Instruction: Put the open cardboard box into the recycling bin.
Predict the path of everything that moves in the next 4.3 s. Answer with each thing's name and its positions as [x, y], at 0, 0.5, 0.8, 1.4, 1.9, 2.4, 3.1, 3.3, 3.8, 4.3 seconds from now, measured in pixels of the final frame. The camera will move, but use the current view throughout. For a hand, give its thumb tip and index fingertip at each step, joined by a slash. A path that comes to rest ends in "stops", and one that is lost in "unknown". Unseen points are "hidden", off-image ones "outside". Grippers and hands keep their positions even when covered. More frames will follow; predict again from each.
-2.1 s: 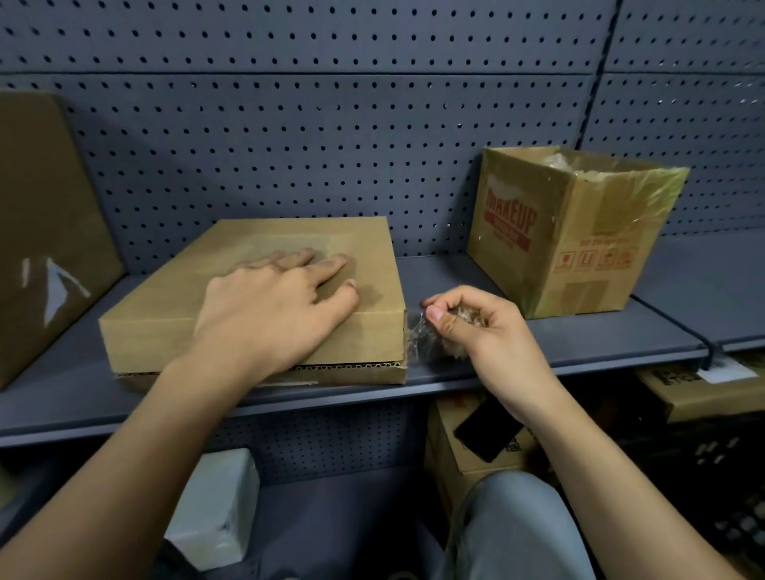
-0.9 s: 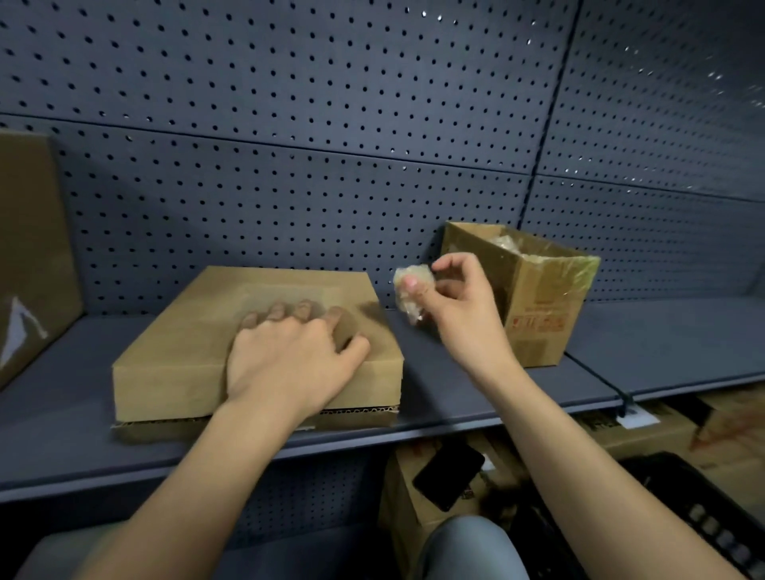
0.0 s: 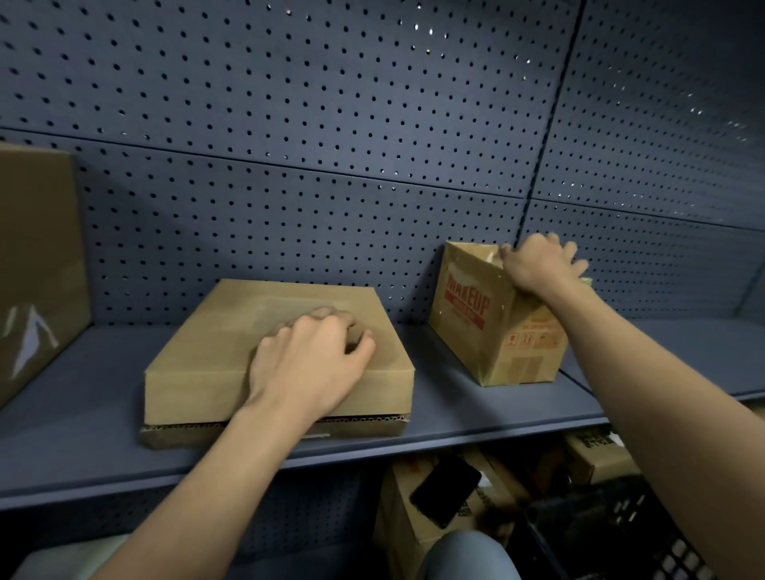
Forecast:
shallow brown cardboard box with loose flaps: [285, 359] [286, 359] [284, 358] [291, 364] [298, 352] [300, 363] [301, 360] [303, 357] [313, 273] [315, 269]
crumpled wad of clear tape: [497, 257] [520, 269] hidden hidden hidden hidden hidden hidden hidden hidden
left hand: [369, 327]/[357, 325] [302, 340]/[302, 320] [297, 411]/[289, 327] [255, 368]/[257, 349] [262, 374]/[221, 296] [178, 408]/[235, 338] [218, 305]/[219, 330] [240, 315]/[231, 335] [236, 322]/[201, 243] [160, 192]/[199, 198]
right hand: [507, 244]/[527, 256] [348, 338]/[348, 316] [332, 429]/[322, 348] [367, 351]/[369, 354] [371, 377]/[413, 317] [427, 385]/[397, 358] [386, 311]/[388, 330] [365, 318]/[370, 336] [401, 317]/[420, 254] [464, 195]/[427, 205]

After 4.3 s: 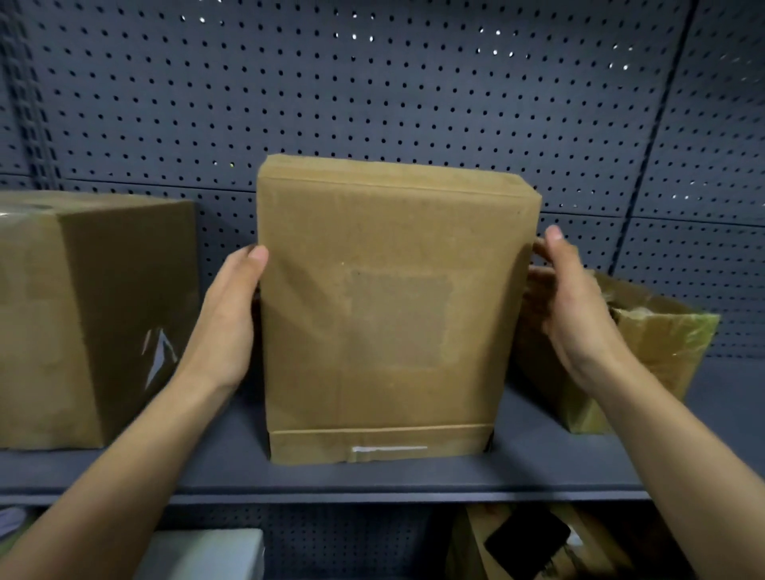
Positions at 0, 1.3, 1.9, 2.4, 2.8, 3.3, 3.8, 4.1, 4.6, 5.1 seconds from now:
shallow brown cardboard box with loose flaps: [392, 309] [390, 388] [393, 388] [388, 405] [399, 394] [402, 419] [401, 420] [400, 414] [408, 421] [410, 433]
left hand: [260, 241]/[291, 243] [317, 451]/[314, 385] [344, 419]/[313, 407] [275, 465]/[322, 384] [294, 420]/[332, 381] [383, 394]/[364, 352] [393, 407]/[362, 362] [394, 400]/[360, 358] [394, 400]/[358, 358] [356, 382]/[344, 356]
right hand: [550, 226]/[508, 236] [464, 470]/[471, 391] [468, 421]/[496, 378] [513, 459]/[484, 396] [553, 420]/[503, 404] [419, 377]/[418, 347] [418, 391]/[416, 362] [418, 389]/[416, 361] [420, 389]/[416, 363] [457, 381]/[468, 375]

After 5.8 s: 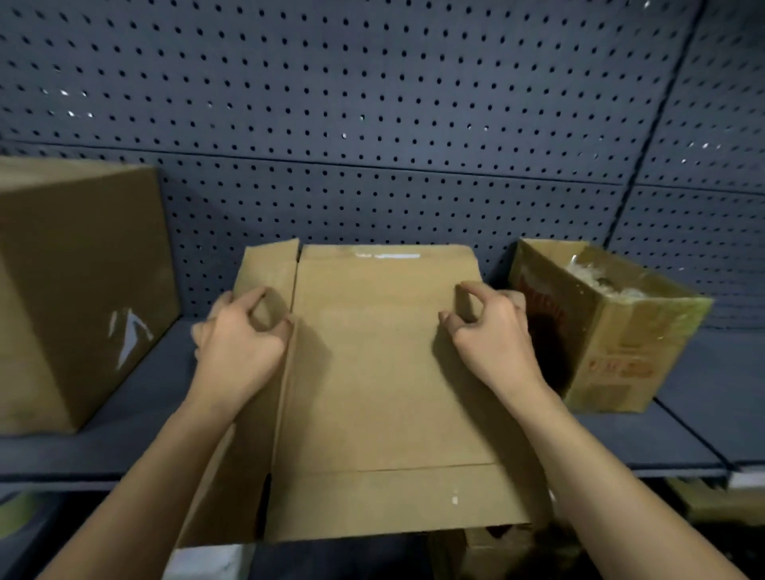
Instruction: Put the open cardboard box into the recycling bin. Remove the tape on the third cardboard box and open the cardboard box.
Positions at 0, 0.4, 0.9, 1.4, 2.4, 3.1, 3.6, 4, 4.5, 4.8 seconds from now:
shallow brown cardboard box with loose flaps: [371, 389] [555, 385] outside outside outside outside hidden hidden hidden hidden
left hand: [291, 312]/[265, 281] [407, 226]/[367, 179] outside outside outside outside [658, 389]/[653, 368] [262, 261]/[274, 244] outside outside
right hand: [446, 308]/[462, 275] [687, 236]/[712, 175] outside outside outside outside outside/[742, 381] [365, 273]/[362, 278] outside/[5, 112] outside

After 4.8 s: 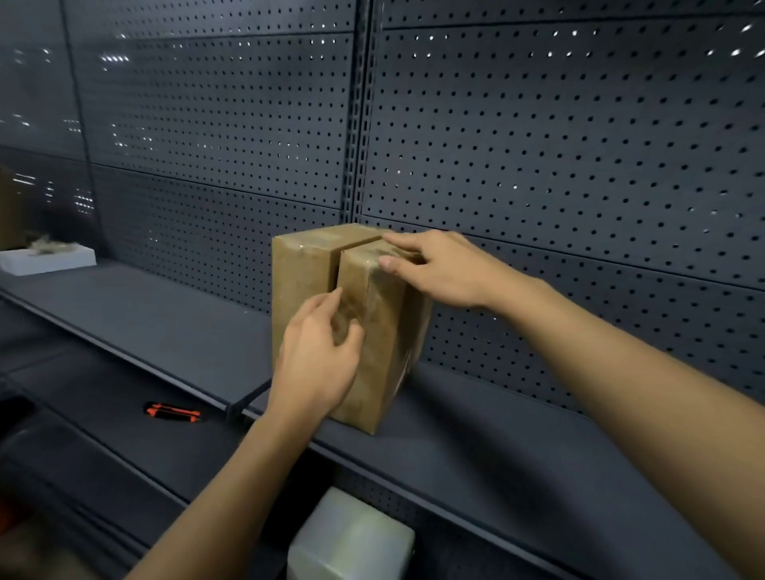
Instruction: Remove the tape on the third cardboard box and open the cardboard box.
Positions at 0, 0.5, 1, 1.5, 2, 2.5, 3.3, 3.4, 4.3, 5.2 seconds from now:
taped brown cardboard box: [380, 332] [415, 335] [437, 357] [504, 411] [518, 429] [508, 442] [513, 474] [514, 474] [509, 432] [509, 436]
left hand: [354, 316]/[338, 281] [364, 347]/[344, 323] [385, 357]/[369, 361] [479, 407]/[463, 396] [510, 403]/[479, 368] [522, 404]/[486, 380] [490, 375]/[497, 364] [493, 375]/[485, 349] [520, 389]/[501, 363] [636, 440]/[615, 404]
right hand: [379, 258]/[379, 230] [465, 313]/[457, 267] [513, 349]/[523, 309] [645, 430]/[651, 418] [667, 409]/[662, 408] [595, 385]/[597, 364] [666, 456]/[704, 472] [672, 446]/[707, 468] [675, 443]/[672, 423] [678, 531]/[687, 471]

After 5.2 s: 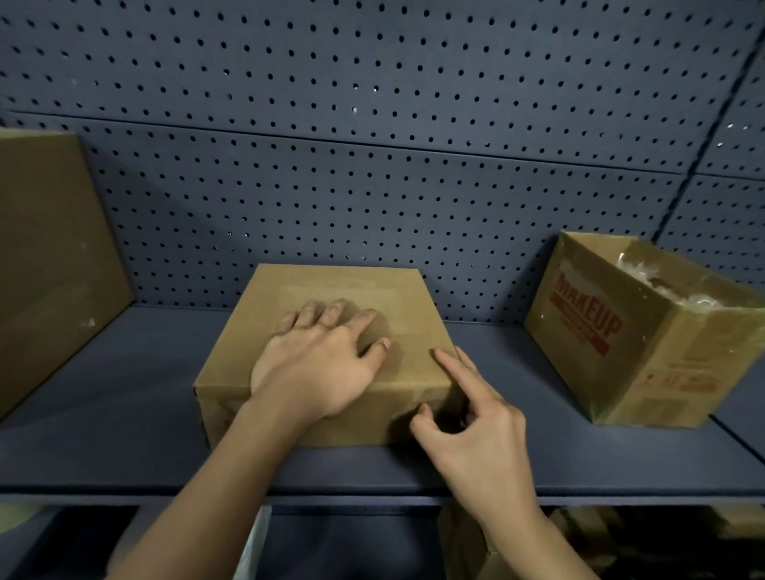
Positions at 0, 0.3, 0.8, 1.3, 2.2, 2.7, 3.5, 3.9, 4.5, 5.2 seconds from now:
taped brown cardboard box: [332, 355] [332, 353] [331, 356] [331, 356] [331, 356] [333, 355] [332, 360] [300, 367] [290, 369] [282, 379]
strip of clear packing tape: hidden hidden hidden hidden [433, 408] [435, 409] [463, 448] [411, 462] [427, 426] [431, 391]
left hand: [386, 333]/[375, 300] [385, 334]/[375, 299] [384, 333]/[374, 297] [385, 332]/[375, 297] [387, 333]/[376, 298] [387, 332]/[377, 299] [370, 340]/[375, 314] [414, 381]/[382, 319] [407, 394]/[379, 319] [377, 412]/[368, 322]
right hand: [416, 411]/[426, 349] [434, 411]/[430, 353] [417, 412]/[429, 357] [418, 421]/[430, 356] [408, 427]/[458, 425] [433, 412]/[432, 429] [484, 416]/[485, 434] [426, 424]/[414, 413] [451, 401]/[442, 397] [457, 350]/[446, 376]

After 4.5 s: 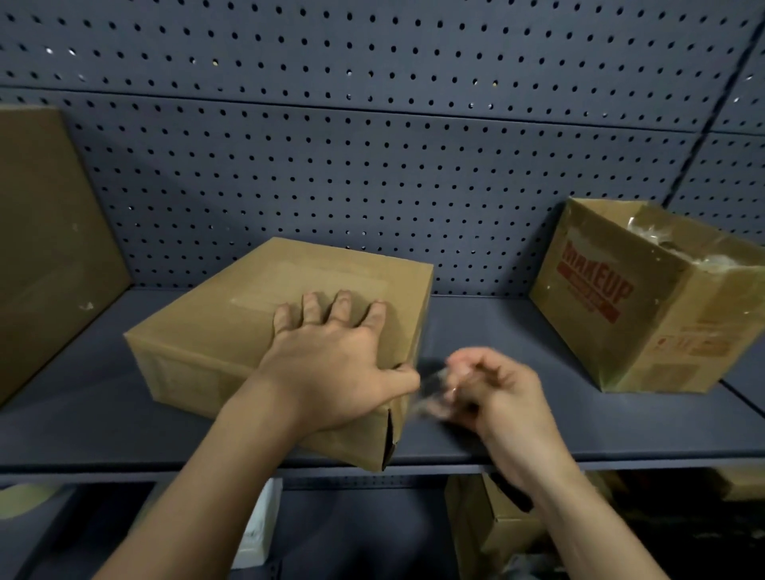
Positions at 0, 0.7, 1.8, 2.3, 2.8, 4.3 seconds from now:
taped brown cardboard box: [293, 344] [284, 353] [277, 356] [282, 354] [284, 352] [270, 349]
strip of clear packing tape: [434, 398] [438, 361] [463, 353] [437, 362] [442, 362] [431, 365]
left hand: [413, 366]/[382, 292] [383, 383]/[371, 294] [337, 414]/[364, 317] [376, 369]/[358, 336] [361, 377]/[353, 329] [349, 396]/[350, 295]
right hand: [457, 373]/[449, 368] [464, 320]/[453, 346] [487, 342]/[485, 346] [459, 354]/[439, 357] [449, 353]/[448, 362] [450, 354]/[422, 344]

